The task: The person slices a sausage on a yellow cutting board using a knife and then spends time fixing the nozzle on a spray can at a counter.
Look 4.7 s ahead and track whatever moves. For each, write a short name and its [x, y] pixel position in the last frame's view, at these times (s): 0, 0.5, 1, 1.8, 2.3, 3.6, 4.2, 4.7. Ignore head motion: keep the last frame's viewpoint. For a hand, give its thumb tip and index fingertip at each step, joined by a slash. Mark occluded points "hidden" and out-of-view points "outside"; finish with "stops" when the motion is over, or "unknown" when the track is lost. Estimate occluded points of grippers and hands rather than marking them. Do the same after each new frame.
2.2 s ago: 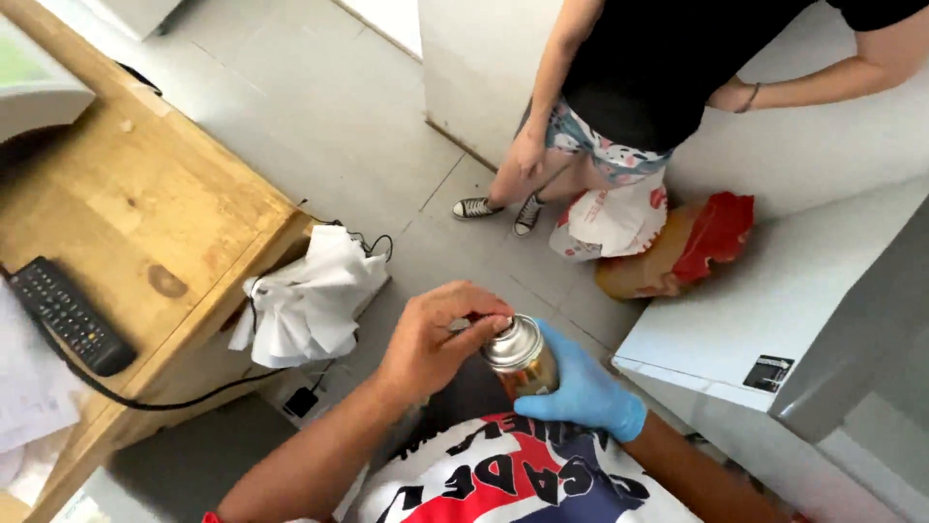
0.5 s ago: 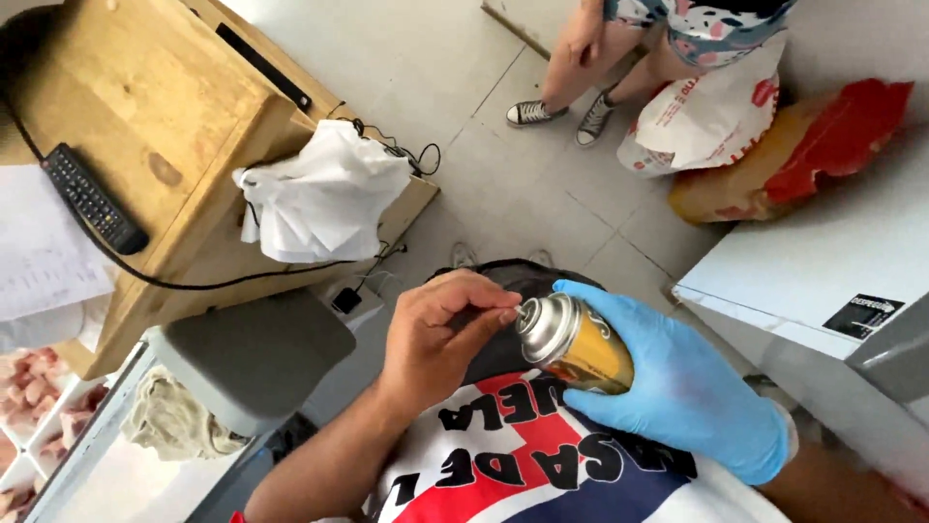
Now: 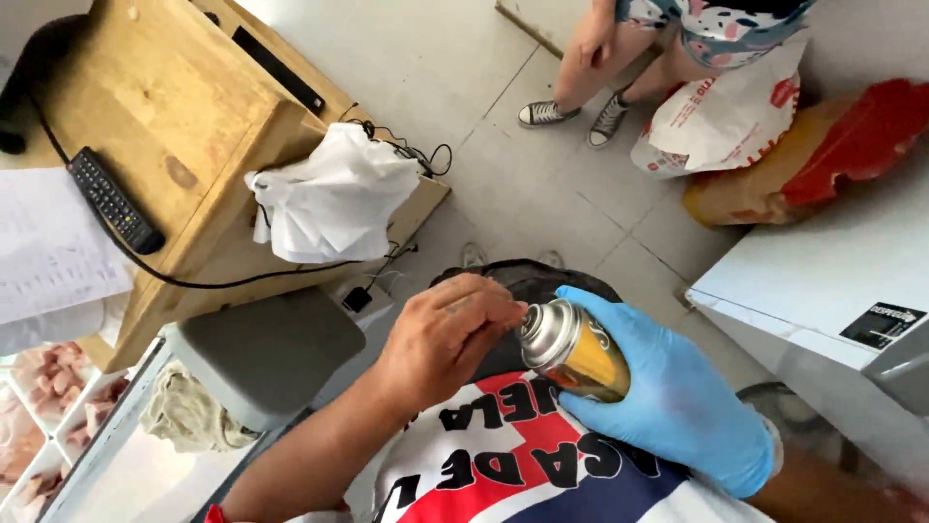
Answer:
gold spray can: [573, 350] [585, 350] [609, 277] [613, 255] [628, 267] [631, 257] stops
left hand: [515, 319]/[513, 318] [539, 322]/[545, 314] [594, 242]/[583, 239] [602, 207]/[600, 211] [619, 218]/[626, 216] [610, 202]/[606, 202] [597, 209]/[630, 222] [613, 224]/[633, 223]
right hand: [561, 401]/[560, 292] [570, 396]/[576, 293] [578, 323]/[614, 219] [592, 301]/[635, 189] [599, 315]/[635, 202] [600, 300]/[655, 191] [600, 297]/[654, 194] [596, 291]/[654, 187]

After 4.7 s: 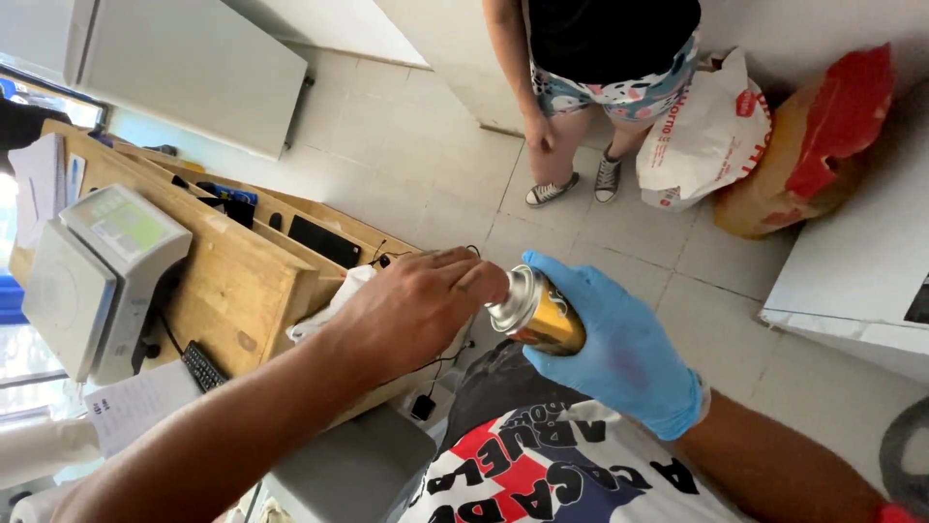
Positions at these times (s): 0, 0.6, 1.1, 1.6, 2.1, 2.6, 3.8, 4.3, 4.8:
gold spray can: [537, 311] [548, 297] [549, 295] [554, 303] [539, 304] [405, 304] [257, 289] stops
small white spray nozzle: hidden hidden hidden hidden hidden [295, 346] [258, 333] stops
left hand: [490, 296]/[497, 292] [494, 273]/[495, 284] [495, 279]/[501, 275] [464, 257]/[459, 273] [386, 330]/[386, 320] [240, 383]/[239, 376] [196, 349]/[189, 349] [102, 448]/[107, 447] outside
right hand: [524, 347]/[531, 256] [533, 335]/[545, 240] [534, 335]/[543, 239] [541, 344]/[554, 249] [536, 334]/[535, 283] [413, 336]/[388, 285] [270, 315]/[238, 279] stops

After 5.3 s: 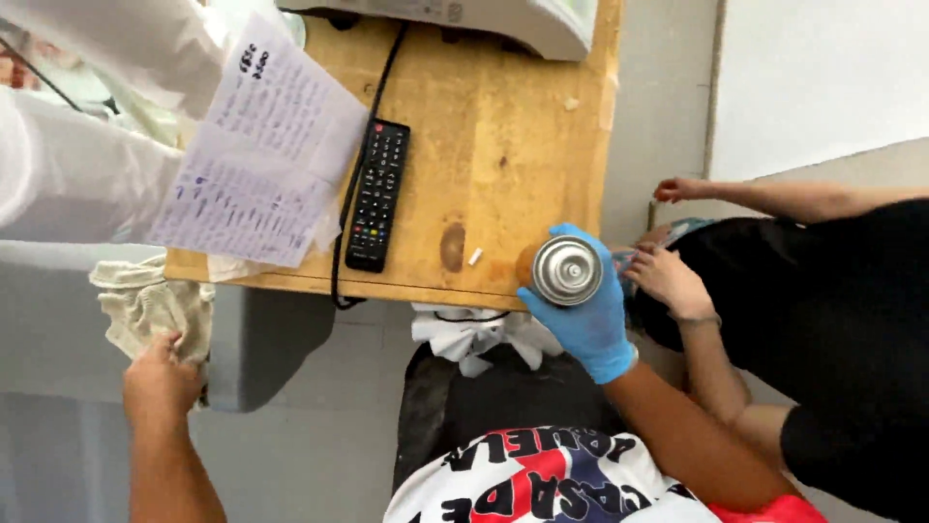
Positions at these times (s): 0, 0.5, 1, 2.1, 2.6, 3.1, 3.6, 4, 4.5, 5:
gold spray can: [560, 269] [563, 267] [564, 272] [570, 270] [569, 269] [561, 266] [551, 263] [557, 266] [558, 278] [584, 306]
small white spray nozzle: [475, 257] [475, 257] [518, 272] [545, 300] [546, 285] [549, 277] [551, 280] [566, 269] [550, 261] [546, 279]
left hand: [182, 357]/[179, 334] [476, 273]/[461, 255] [517, 275]/[508, 277] [547, 301]/[540, 294] [547, 287]/[543, 277] [549, 277]/[547, 264] [550, 282]/[550, 279] [558, 269]/[561, 262] [545, 261]/[542, 255] [534, 277]/[537, 272]
right hand: [524, 286]/[568, 234] [525, 284]/[571, 231] [522, 285]/[570, 231] [524, 275]/[565, 230] [521, 272]/[570, 233] [523, 266]/[566, 227] [532, 263]/[563, 233] [510, 270]/[541, 239] [516, 291]/[540, 260] [550, 342]/[596, 261]

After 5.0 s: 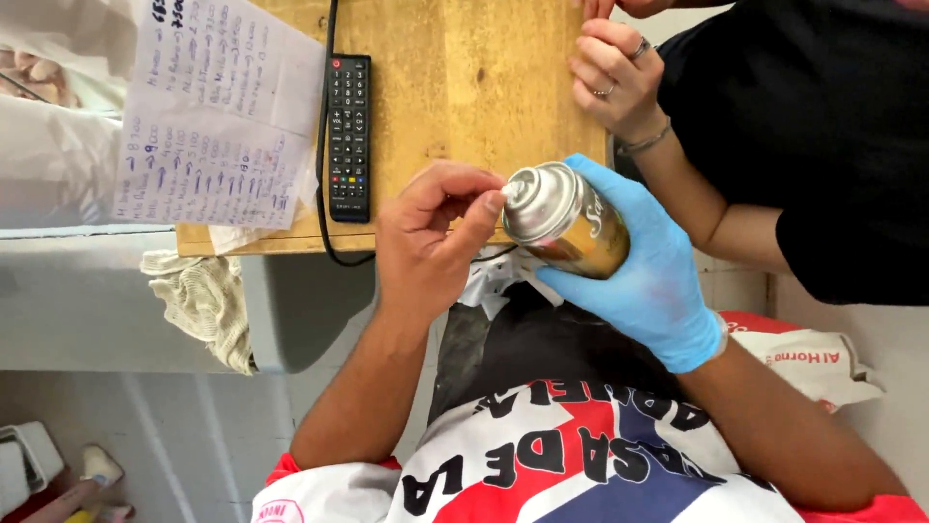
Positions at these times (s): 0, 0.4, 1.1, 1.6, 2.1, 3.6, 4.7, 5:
gold spray can: [566, 219] [591, 242] [617, 263] [618, 267] [612, 265] [619, 267] [608, 273] [616, 276]
small white spray nozzle: [508, 192] [505, 190] [532, 223] [532, 225] [531, 225] [539, 228] [538, 235] [547, 243]
left hand: [494, 191]/[498, 186] [498, 199]/[510, 179] [526, 226]/[530, 214] [524, 225]/[527, 219] [524, 225]/[527, 219] [533, 222]/[532, 227] [530, 230]/[529, 232] [536, 236]/[537, 235]
right hand: [533, 266]/[575, 163] [569, 294]/[618, 193] [597, 299]/[661, 228] [596, 301]/[657, 231] [602, 299]/[650, 232] [609, 313]/[645, 228] [598, 310]/[641, 240] [605, 324]/[639, 237]

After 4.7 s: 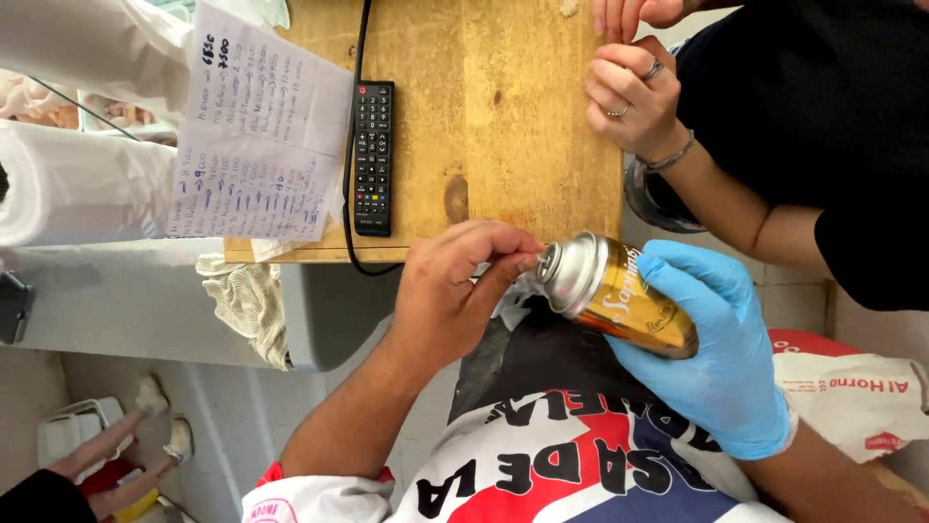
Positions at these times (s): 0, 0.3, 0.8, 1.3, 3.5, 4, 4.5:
gold spray can: [617, 295] [625, 298] [624, 312] [625, 329] hidden hidden hidden
left hand: [532, 254]/[533, 255] [535, 261]/[538, 259] [543, 278]/[548, 275] [549, 294]/[556, 284] unknown
right hand: [608, 330]/[649, 264] [614, 345]/[648, 260] [634, 366]/[629, 270] [660, 346]/[618, 283] unknown

